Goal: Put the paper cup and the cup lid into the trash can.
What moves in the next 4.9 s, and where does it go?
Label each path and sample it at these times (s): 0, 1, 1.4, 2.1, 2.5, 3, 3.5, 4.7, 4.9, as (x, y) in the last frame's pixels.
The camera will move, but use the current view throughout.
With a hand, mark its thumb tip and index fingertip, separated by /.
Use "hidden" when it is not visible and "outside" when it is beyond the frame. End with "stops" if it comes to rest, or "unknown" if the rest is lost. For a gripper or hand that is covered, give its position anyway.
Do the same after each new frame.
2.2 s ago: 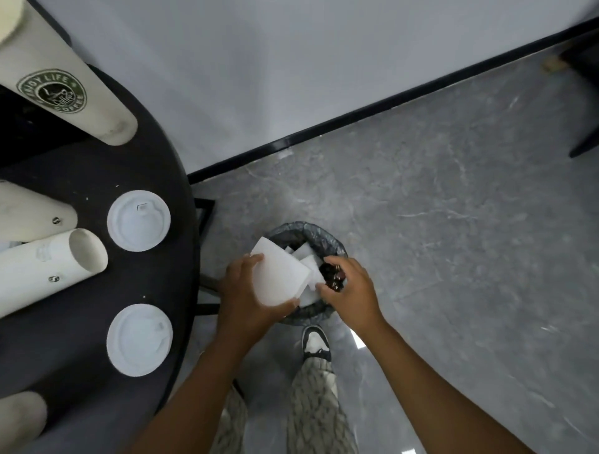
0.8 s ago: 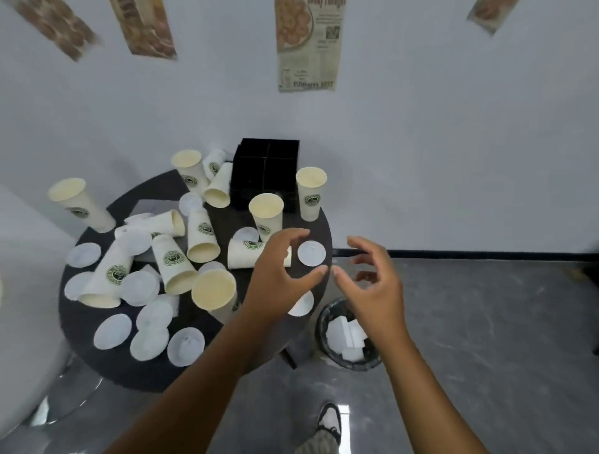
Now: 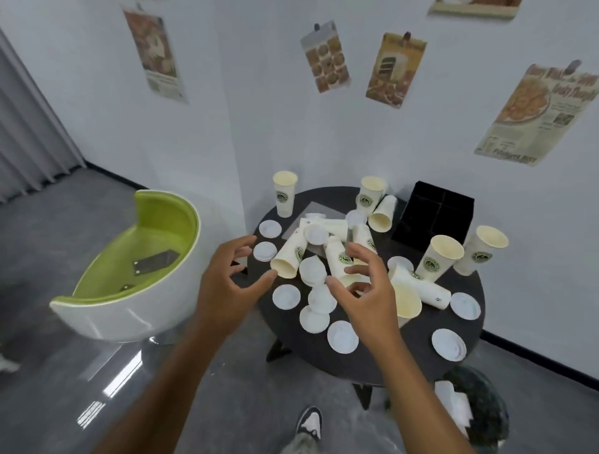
white plastic cup lid: (322, 299) (322, 299) (322, 299) (321, 298) (348, 302) (360, 304) stops
left hand: (274, 273)/(255, 238) (281, 242)/(278, 220) (285, 245)/(291, 226) (300, 273)/(311, 255) (305, 268)/(314, 250) (307, 265)/(318, 250) (304, 266)/(316, 252) (305, 259)/(316, 257) (303, 258)/(316, 259)
right hand: (329, 278)/(348, 246) (330, 256)/(343, 239) (331, 273)/(346, 260) (304, 299)/(334, 292) (331, 303)/(359, 299) (311, 291)/(335, 291) (309, 295)/(334, 297) (320, 301)/(336, 297) (331, 298)/(339, 296)

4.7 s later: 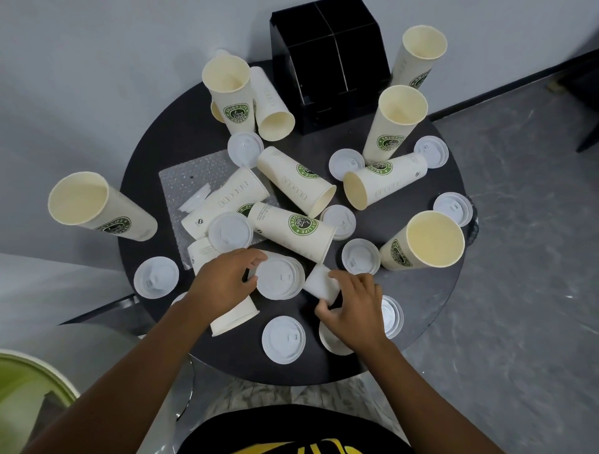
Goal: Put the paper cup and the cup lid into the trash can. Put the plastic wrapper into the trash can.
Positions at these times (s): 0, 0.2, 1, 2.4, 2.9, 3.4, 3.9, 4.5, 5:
small white foam block: (322, 283) (327, 277) (334, 264) (399, 283) (553, 310) outside outside (517, 200) (537, 184)
white foam block: (261, 257) (263, 267) (270, 266) (274, 250) (306, 264) (541, 233) (589, 197) (464, 216) (472, 204)
white plastic cup lid: (280, 277) (289, 280) (295, 274) stops
left hand: (254, 277)/(263, 258) (250, 277)/(264, 261) (269, 282)/(278, 252) (276, 260)/(284, 243) (333, 279)/(313, 256) (558, 257)/(576, 231) (596, 206)/outside (472, 218)/(469, 212) (485, 209)/(475, 195)
right hand: (323, 304)/(331, 278) (334, 292)/(336, 278) (339, 279)/(346, 268) (370, 285)/(377, 276) (436, 268)/(447, 251) outside outside (482, 222)/(483, 212) (501, 216)/(508, 198)

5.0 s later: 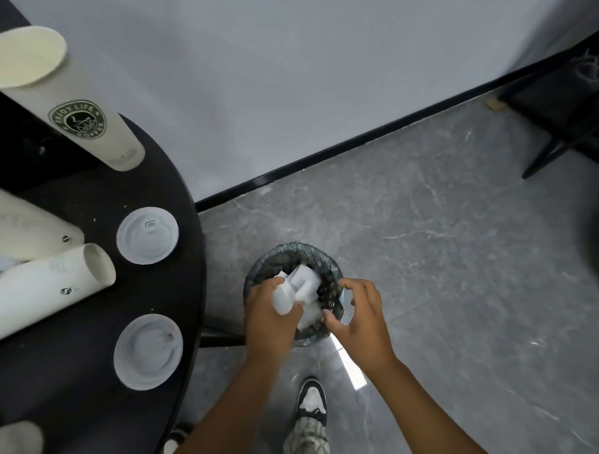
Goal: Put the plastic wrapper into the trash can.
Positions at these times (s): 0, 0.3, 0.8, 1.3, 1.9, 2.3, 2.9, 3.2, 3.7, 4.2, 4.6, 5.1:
white foam block: (283, 295) (274, 312) hidden hidden hidden hidden hidden hidden hidden hidden hidden hidden
left hand: (300, 303)/(287, 280) (300, 307)/(279, 280) outside unknown
right hand: (325, 314)/(337, 285) (317, 312)/(338, 274) outside/(99, 330) unknown

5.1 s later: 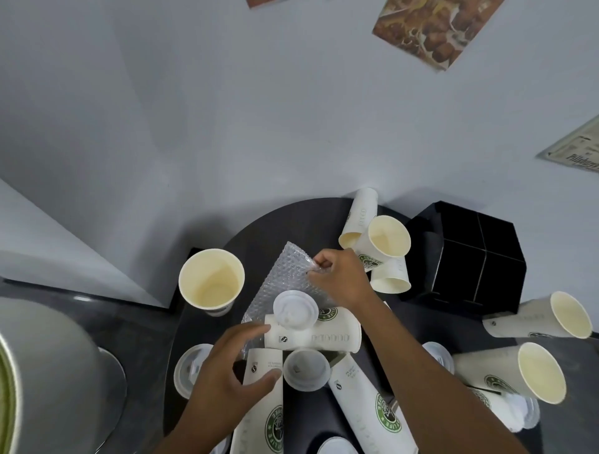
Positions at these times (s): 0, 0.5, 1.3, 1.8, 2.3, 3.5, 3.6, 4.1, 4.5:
clear bubble wrap sheet: (285, 284) (297, 281) (379, 302) outside outside outside outside outside (487, 451)
left hand: (277, 376)/(270, 330) (292, 368)/(284, 320) (313, 355)/(304, 305) (506, 434)/(524, 358) unknown
right hand: (306, 273)/(311, 273) (328, 272)/(333, 273) (427, 318)/(436, 318) outside unknown

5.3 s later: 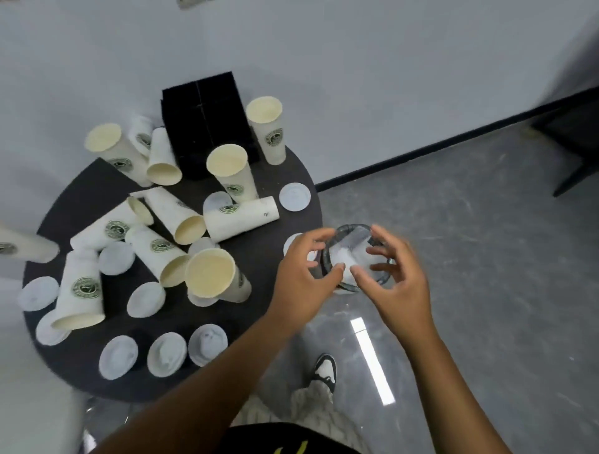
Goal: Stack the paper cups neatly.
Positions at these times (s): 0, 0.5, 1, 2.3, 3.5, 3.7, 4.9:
paper cup with green logo: (217, 276) (217, 276) (217, 276) (216, 276) outside outside outside
paper cup with green logo: (81, 289) (81, 289) (81, 289) (81, 289) (81, 289) (81, 289) (7, 281)
left hand: (342, 264)/(333, 231) (117, 368)/(79, 320) outside (28, 396)/outside outside outside outside
right hand: (353, 269)/(374, 228) (142, 353)/(142, 278) outside (181, 301)/(208, 246) outside outside outside

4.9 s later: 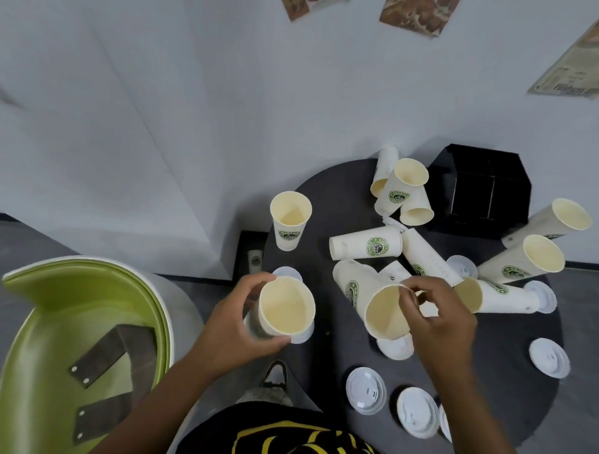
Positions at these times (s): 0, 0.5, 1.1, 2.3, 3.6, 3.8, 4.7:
paper cup with green logo: (280, 308) (354, 312) (457, 382) (212, 260) (400, 283) (447, 322) (403, 348)
paper cup with green logo: (373, 298) (429, 293) (421, 333) (229, 252) (385, 267) (417, 301) (371, 335)
paper cup with green logo: (290, 220) (290, 220) (290, 220) (287, 214) (444, 254) (441, 294) (384, 328)
left hand: (289, 341)/(277, 279) (369, 341)/(368, 277) (459, 398)/(459, 316) (238, 277)/(199, 228) (422, 309)/(404, 223) (458, 347)/(452, 260) (395, 374)/(402, 312)
right hand: (407, 292)/(405, 289) (508, 264)/(519, 258) (473, 323)/(478, 309) (284, 228)/(284, 216) (499, 295)/(505, 285) (523, 343)/(534, 329) (450, 326)/(442, 314)

